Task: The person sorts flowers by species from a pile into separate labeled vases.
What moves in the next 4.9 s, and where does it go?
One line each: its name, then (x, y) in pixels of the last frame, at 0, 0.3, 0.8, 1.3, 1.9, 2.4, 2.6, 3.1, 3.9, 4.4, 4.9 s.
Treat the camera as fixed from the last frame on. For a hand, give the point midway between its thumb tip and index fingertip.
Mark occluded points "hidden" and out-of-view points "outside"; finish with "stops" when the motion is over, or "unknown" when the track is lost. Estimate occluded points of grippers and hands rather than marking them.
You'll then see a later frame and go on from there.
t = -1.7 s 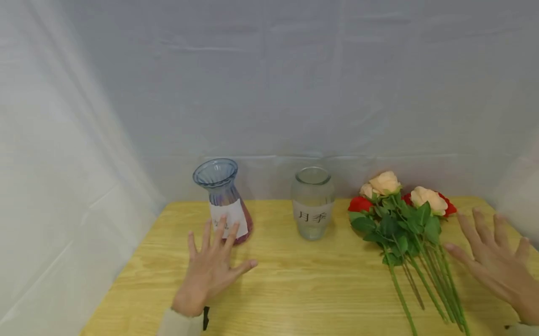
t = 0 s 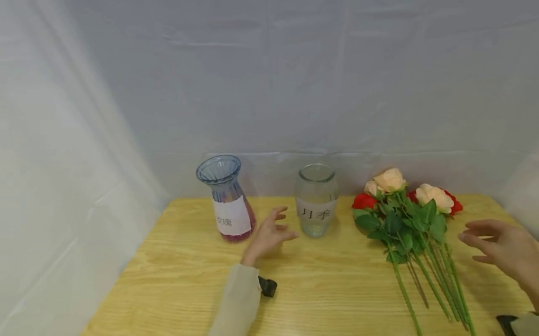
peach rose with green stem: (414, 229) (414, 229) (414, 229) (414, 229) (414, 229) (414, 229) (414, 229) (414, 232) (417, 228) (426, 219) (437, 209)
left hand: (285, 218) (294, 218) (299, 215) stops
right hand: (450, 225) (447, 227) (444, 228) (432, 236) (426, 241) (420, 244) (418, 247) (417, 250) (416, 247) (416, 242) (415, 235)

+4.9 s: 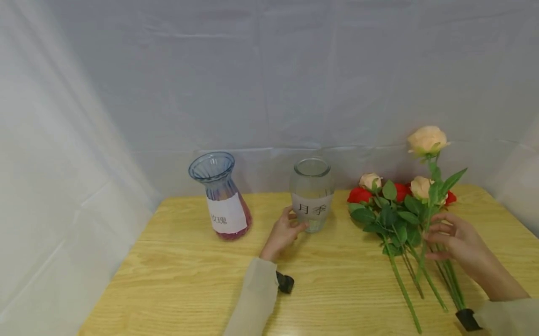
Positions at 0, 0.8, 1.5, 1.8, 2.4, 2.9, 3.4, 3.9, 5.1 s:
peach rose with green stem: (432, 202) (444, 187) (447, 182) (448, 180) (445, 179) (441, 179) (433, 178) (426, 170) (416, 158)
right hand: (411, 228) (412, 210) (409, 202) (408, 198) (403, 196) (399, 188) (396, 185) (390, 175) (381, 161)

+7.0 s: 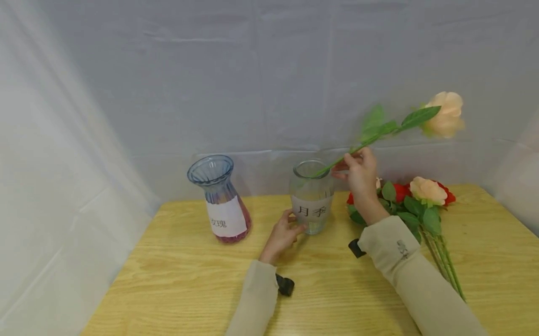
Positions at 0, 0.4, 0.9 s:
peach rose with green stem: (376, 138) (354, 138) (319, 158)
right hand: (338, 156) (323, 162) (309, 170)

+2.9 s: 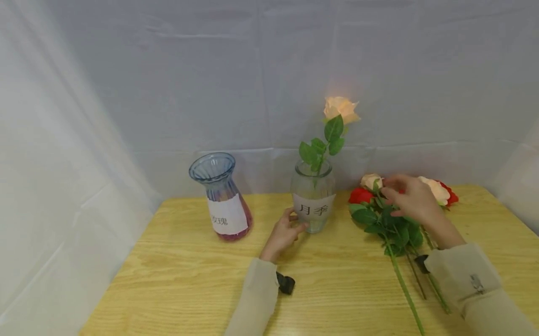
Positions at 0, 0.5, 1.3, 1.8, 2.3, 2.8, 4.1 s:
peach rose with brown stem: (393, 228) (393, 228) (393, 228) (393, 228) (393, 228) (394, 228) (422, 200)
right hand: (370, 185) (378, 197) (392, 215) (394, 226) (393, 239) (392, 242) (399, 223)

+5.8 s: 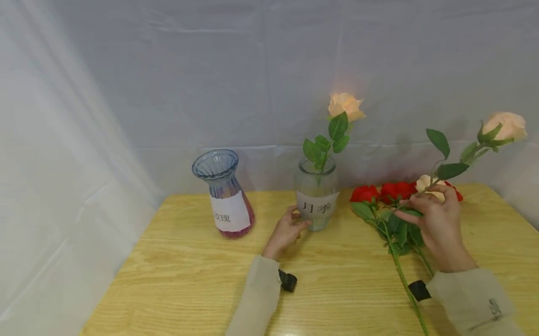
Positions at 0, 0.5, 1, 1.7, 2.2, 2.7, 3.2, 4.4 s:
peach rose with brown stem: (449, 169) (442, 163) (445, 156) (446, 146) (443, 142) (420, 141) (375, 124) (315, 163)
right hand: (407, 190) (396, 181) (393, 172) (392, 157) (380, 150) (357, 152) (330, 156) (327, 172)

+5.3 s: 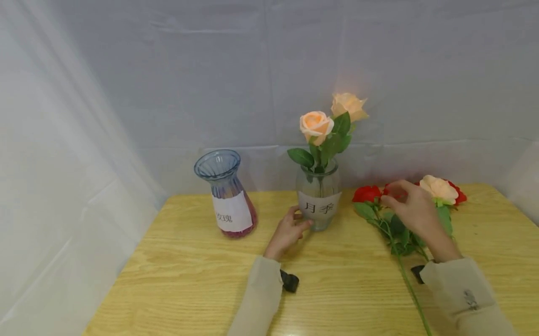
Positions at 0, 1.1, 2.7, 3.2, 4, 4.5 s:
peach rose with wide bloom: (452, 238) (452, 238) (452, 238) (452, 238) (450, 237) (455, 224)
right hand: (373, 193) (417, 207) unknown

